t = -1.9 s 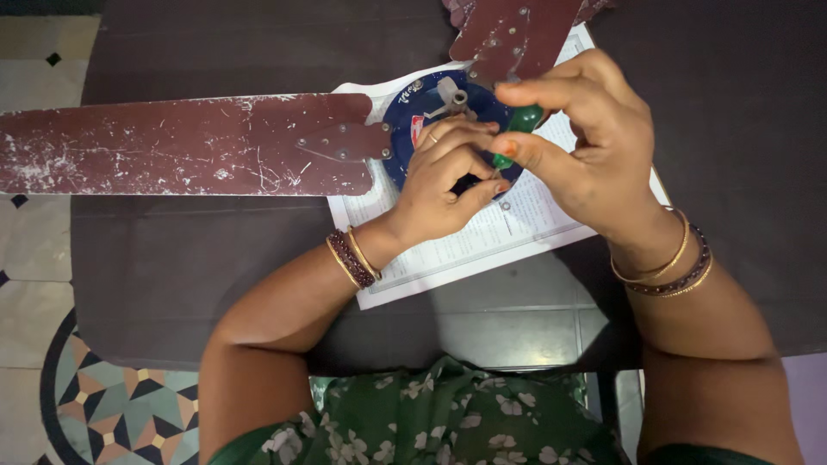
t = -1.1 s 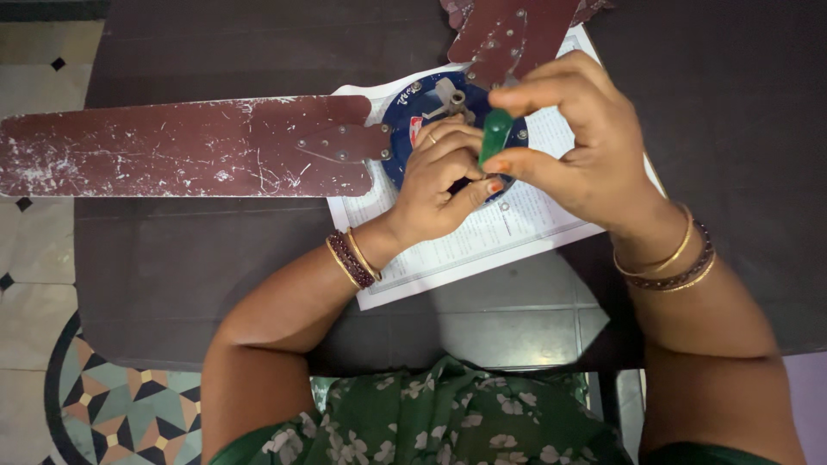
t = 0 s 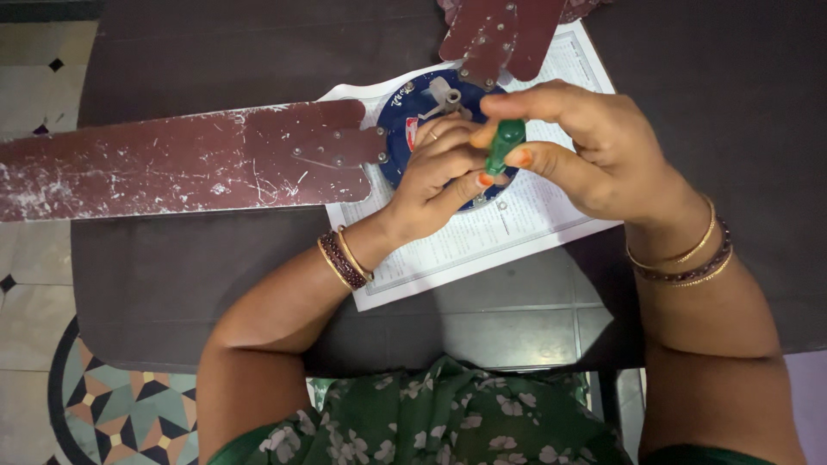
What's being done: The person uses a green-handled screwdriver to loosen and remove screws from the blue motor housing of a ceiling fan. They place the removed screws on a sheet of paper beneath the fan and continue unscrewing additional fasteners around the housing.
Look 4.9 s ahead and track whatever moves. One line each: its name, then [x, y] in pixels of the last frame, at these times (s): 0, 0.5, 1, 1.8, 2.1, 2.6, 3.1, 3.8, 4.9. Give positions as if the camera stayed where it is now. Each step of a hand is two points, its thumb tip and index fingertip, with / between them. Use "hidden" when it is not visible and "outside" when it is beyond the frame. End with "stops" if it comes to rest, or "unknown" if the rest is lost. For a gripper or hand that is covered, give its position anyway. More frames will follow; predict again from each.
green-handled screwdriver: [501, 150] [505, 138] [502, 138] [517, 143] [511, 141] [523, 149] [517, 141] [527, 134] [544, 121]
left hand: [488, 186]/[499, 177] [494, 182]/[490, 176] [493, 180]/[499, 171] [495, 184]/[498, 174] [498, 185]/[491, 177] [503, 188]/[507, 174] [502, 183]/[497, 174] [505, 179]/[508, 170] [499, 169]/[511, 156]
right hand: [514, 159]/[492, 107] [495, 157]/[495, 110] [519, 135]/[508, 90] [518, 154]/[503, 98] [504, 175]/[507, 103] [528, 162]/[520, 98] [487, 173]/[501, 114] [510, 163]/[517, 95] [540, 127]/[557, 78]

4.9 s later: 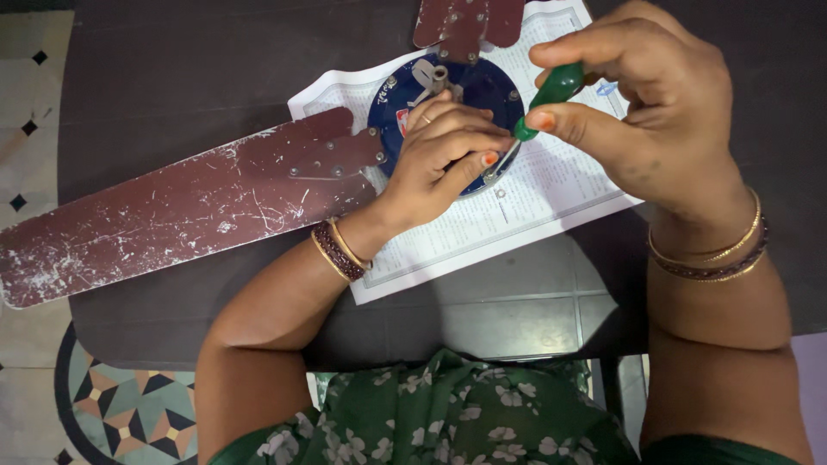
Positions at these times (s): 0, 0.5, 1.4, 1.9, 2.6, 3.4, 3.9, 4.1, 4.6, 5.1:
green-handled screwdriver: [535, 114] [532, 113] [535, 112] [535, 112] [535, 113] [539, 111] [528, 117] [529, 118] [525, 121] [508, 110]
left hand: [493, 161]/[505, 147] [493, 163]/[502, 150] [493, 163]/[502, 151] [494, 163]/[503, 151] [491, 163]/[503, 151] [492, 163]/[502, 150] [499, 178]/[495, 159] [499, 182]/[492, 169] [465, 169]/[480, 130] [484, 167]/[480, 164]
right hand: [531, 120]/[548, 66] [525, 124]/[547, 72] [532, 114]/[562, 61] [535, 111]/[563, 66] [529, 113]/[560, 68] [532, 113]/[562, 66] [507, 131]/[540, 89] [510, 123]/[540, 78] [529, 120]/[521, 62] [513, 110]/[515, 54]

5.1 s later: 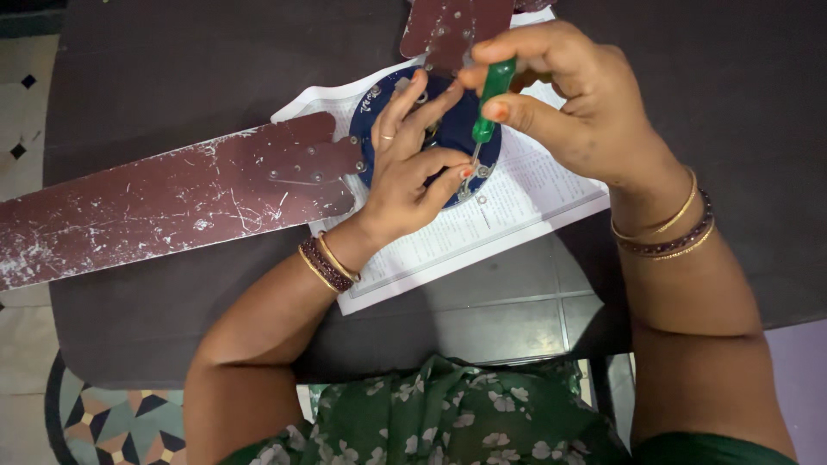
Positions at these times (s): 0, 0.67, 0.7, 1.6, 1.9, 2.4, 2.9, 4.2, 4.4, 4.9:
green-handled screwdriver: [488, 114] [488, 130] [489, 130] [486, 138] [485, 143] [483, 139] [478, 133] [487, 134] [485, 139] [476, 137]
left hand: [471, 170]/[466, 167] [482, 184]/[467, 174] [482, 185]/[467, 173] [483, 191]/[467, 180] [483, 189]/[461, 180] [488, 192]/[465, 179] [487, 191]/[476, 168] [489, 194]/[459, 187] stops
right hand: [494, 113]/[492, 59] [493, 131]/[490, 83] [494, 129]/[489, 82] [479, 160]/[471, 88] [498, 154]/[474, 101] [481, 165]/[470, 99] [453, 164]/[454, 97] [463, 166]/[474, 89] [468, 163]/[468, 101] [452, 161]/[468, 98]

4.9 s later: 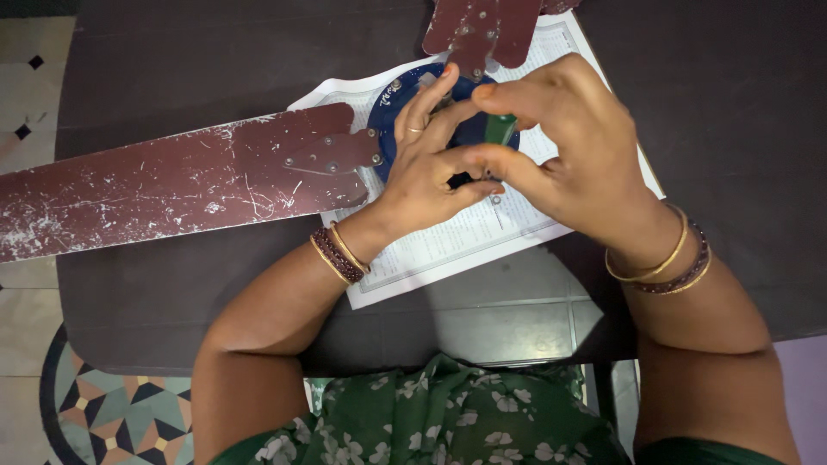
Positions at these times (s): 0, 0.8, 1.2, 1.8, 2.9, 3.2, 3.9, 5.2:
green-handled screwdriver: [498, 133] [509, 129] [503, 145] [585, 90] [593, 80] [597, 96] [607, 97] [550, 117]
left hand: [500, 193]/[468, 184] [498, 193]/[468, 186] [494, 185]/[473, 178] [467, 160]/[484, 145] [459, 177]/[450, 157] [451, 176]/[454, 164] [463, 191]/[455, 187] [440, 238]/[443, 226]
right hand: [471, 157]/[492, 95] [495, 142]/[501, 84] [477, 171]/[473, 91] [592, 85]/[620, 40] [597, 76]/[620, 33] [598, 78]/[618, 41] [603, 76]/[623, 42] [560, 104]/[592, 65]

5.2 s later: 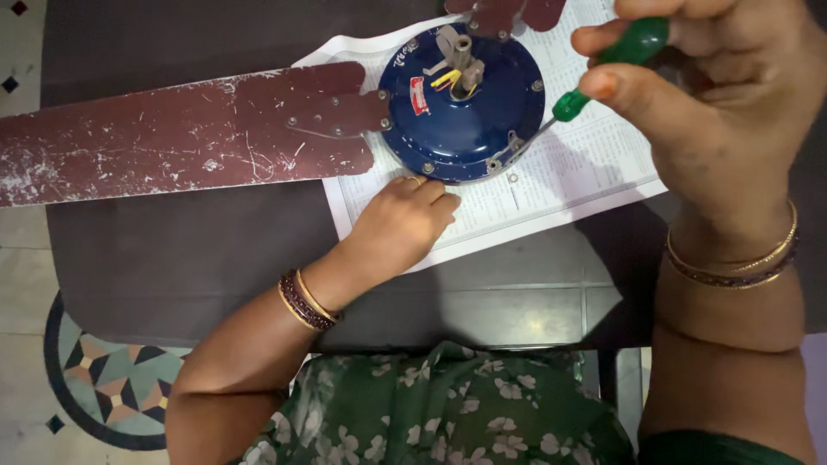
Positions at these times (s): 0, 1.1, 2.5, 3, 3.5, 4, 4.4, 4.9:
green-handled screwdriver: [584, 90] [587, 67] [555, 90] [554, 93] [571, 101] [556, 78] hidden hidden
left hand: [448, 220]/[451, 208] [431, 177]/[456, 145] [453, 187]/[474, 163] [529, 145]/[510, 137] [527, 154]/[522, 147] [520, 148]/[523, 140] [509, 160]/[523, 132] [523, 159]/[508, 155]
right hand: [597, 75]/[639, 29] [602, 67]/[629, 40] [530, 97]/[581, 48] [524, 128]/[563, 75] [542, 127]/[577, 83] [529, 84]/[535, 75] [546, 111]/[535, 159] [617, 45]/[588, 132]

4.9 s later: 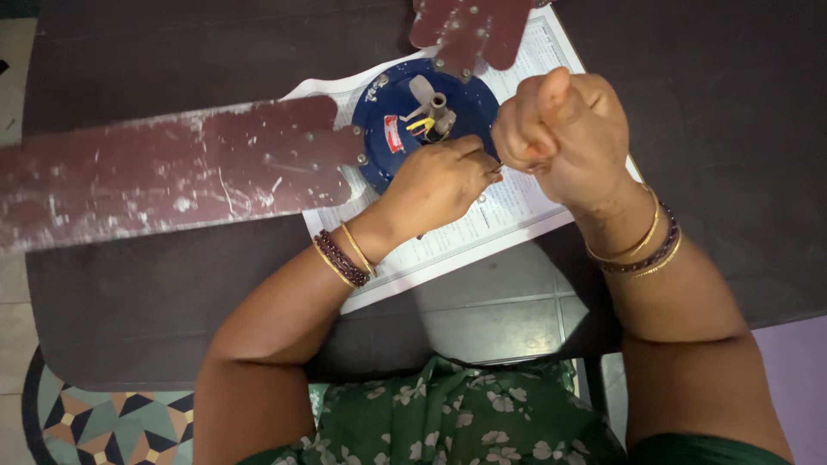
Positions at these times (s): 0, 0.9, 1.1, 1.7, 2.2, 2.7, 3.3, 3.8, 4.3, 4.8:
green-handled screwdriver: hidden [510, 123] [509, 125] [490, 139] [495, 129] [501, 118] [496, 122] [491, 137] [492, 120] [493, 129]
left hand: [498, 182]/[483, 179] [480, 179]/[484, 175] [482, 182]/[480, 177] [482, 187]/[466, 178] [484, 172]/[482, 144] [495, 173]/[480, 158] [493, 181]/[472, 171] stops
right hand: [567, 82]/[552, 157] [473, 117]/[515, 85] [491, 120]/[510, 84] [496, 132]/[482, 90] [484, 146]/[485, 92] [503, 107]/[501, 68] [475, 145]/[493, 86] [493, 136]/[486, 100] [470, 143]/[493, 86] [502, 126]/[487, 89]

